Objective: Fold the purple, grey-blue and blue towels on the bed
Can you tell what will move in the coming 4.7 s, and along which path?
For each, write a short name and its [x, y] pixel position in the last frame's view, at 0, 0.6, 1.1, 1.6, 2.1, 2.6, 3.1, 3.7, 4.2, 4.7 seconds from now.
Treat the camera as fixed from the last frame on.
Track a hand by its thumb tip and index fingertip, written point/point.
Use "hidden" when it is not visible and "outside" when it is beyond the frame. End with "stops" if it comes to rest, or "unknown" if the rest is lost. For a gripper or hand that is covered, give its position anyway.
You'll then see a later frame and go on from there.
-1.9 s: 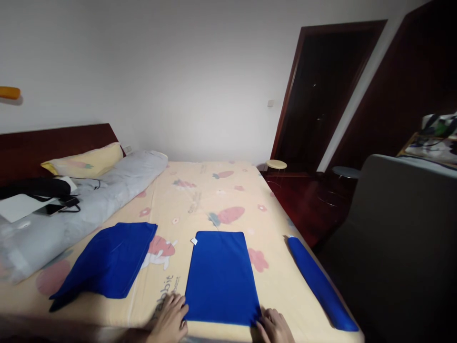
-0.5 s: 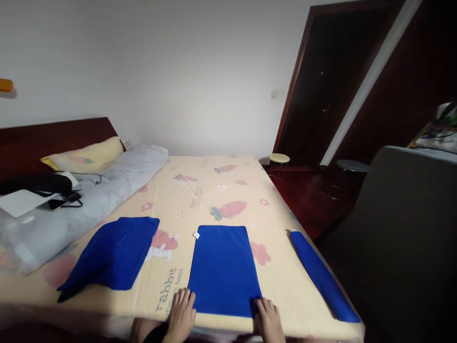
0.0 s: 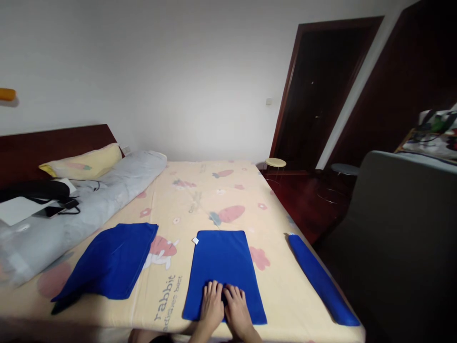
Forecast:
left hand: [217, 301]/[220, 284] [204, 300]/[209, 276] [190, 301]/[200, 283] [209, 278]/[213, 263] [213, 268]/[219, 250] [204, 264]/[209, 249] [211, 247]/[209, 235] [218, 258]/[218, 241] [199, 320]/[205, 301] [179, 322]/[194, 311]
right hand: [233, 306]/[222, 289] [241, 297]/[231, 280] [257, 301]/[252, 286] [236, 283]/[229, 270] [227, 270]/[219, 255] [241, 264]/[237, 254] [231, 246]/[232, 237] [229, 256]/[230, 245] [255, 318]/[250, 301] unknown

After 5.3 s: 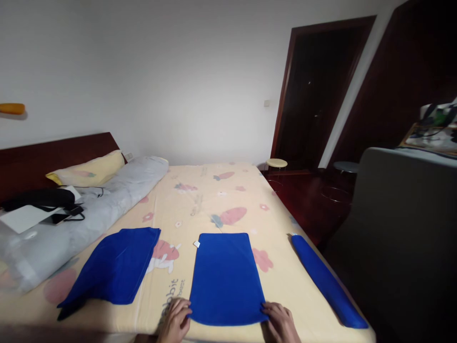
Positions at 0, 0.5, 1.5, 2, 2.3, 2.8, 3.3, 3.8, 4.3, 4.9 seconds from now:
blue towel: [226, 279] [225, 268] [225, 266] [225, 270] [224, 269] [225, 270] [225, 278] stops
left hand: [184, 316]/[192, 314] [190, 289]/[193, 287] [224, 297]/[226, 285] [195, 298]/[198, 287] [189, 305]/[197, 289] [185, 307]/[197, 300] [185, 301]/[190, 301] [209, 304]/[215, 293] [199, 301]/[203, 291] [186, 310]/[200, 295]
right hand: [267, 318]/[260, 311] [262, 292]/[262, 299] [233, 297]/[228, 292] [256, 304]/[252, 296] [259, 307]/[254, 296] [263, 307]/[257, 301] [264, 301]/[260, 296] [244, 303]/[238, 299] [254, 301]/[249, 294] [261, 309]/[254, 295]

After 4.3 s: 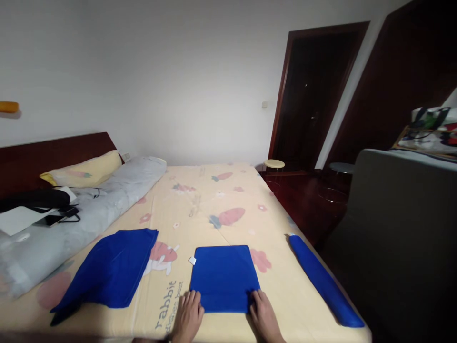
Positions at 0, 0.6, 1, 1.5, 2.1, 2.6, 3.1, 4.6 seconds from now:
blue towel: [224, 279] [224, 279] [225, 287] [226, 285] [225, 286] [224, 293] [225, 290] [223, 287]
left hand: [196, 303]/[201, 293] [184, 313]/[198, 298] [183, 308]/[190, 301] [213, 312]/[219, 295] [188, 317]/[198, 298] [184, 313]/[193, 305] [201, 302]/[207, 287] [200, 289]/[207, 273]
right hand: [253, 303]/[247, 296] [260, 310]/[252, 297] [262, 307]/[259, 303] [237, 311]/[229, 297] [255, 313]/[250, 298] [260, 305]/[254, 300] [249, 301]/[242, 289] [245, 291]/[235, 275]

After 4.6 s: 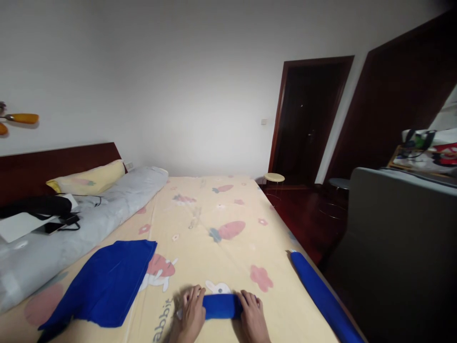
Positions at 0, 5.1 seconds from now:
left hand: [197, 307]/[205, 290] [97, 279]/[96, 275]

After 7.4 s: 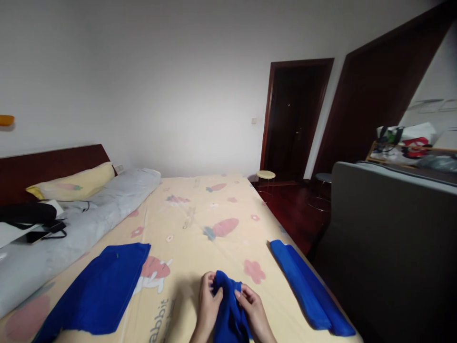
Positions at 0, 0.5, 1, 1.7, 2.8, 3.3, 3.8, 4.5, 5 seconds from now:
blue towel: [229, 307] [234, 314] [226, 298] [214, 239] [216, 282] [215, 296] [215, 304] stops
left hand: [222, 286]/[217, 277] [228, 295]/[227, 295] [174, 289]/[172, 289] [163, 230]/[163, 230] [139, 315]/[133, 322] [122, 334]/[124, 341] [131, 329]/[125, 327] [154, 330]/[157, 322] [170, 316]/[174, 299]
right hand: [235, 293]/[233, 294] [240, 295]/[241, 305] [274, 285]/[272, 283] [260, 227]/[261, 226] [281, 293]/[288, 300] [296, 330]/[298, 334] [296, 327]/[299, 337] [280, 326]/[272, 313] [264, 317]/[256, 301]

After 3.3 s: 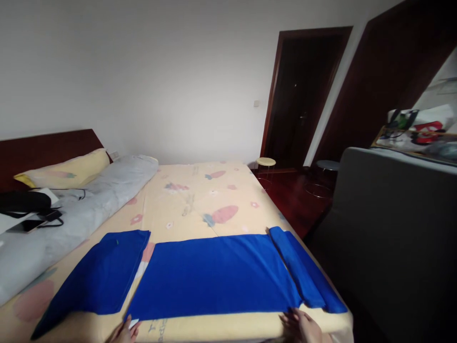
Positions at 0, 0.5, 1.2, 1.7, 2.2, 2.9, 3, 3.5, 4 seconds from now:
left hand: [127, 313]/[129, 319] [135, 309]/[129, 307] [158, 309]/[160, 302] [172, 297]/[176, 282] [169, 293]/[171, 279] [206, 275]/[208, 257] [190, 271]/[191, 256] [197, 267]/[201, 250] [168, 255]/[162, 247]
right hand: [292, 309]/[293, 311] [292, 305]/[294, 314] [276, 304]/[269, 292] [262, 297]/[254, 283] [262, 285]/[257, 272] [221, 275]/[216, 261] [237, 268]/[233, 257] [230, 264]/[224, 250] [258, 249]/[262, 242]

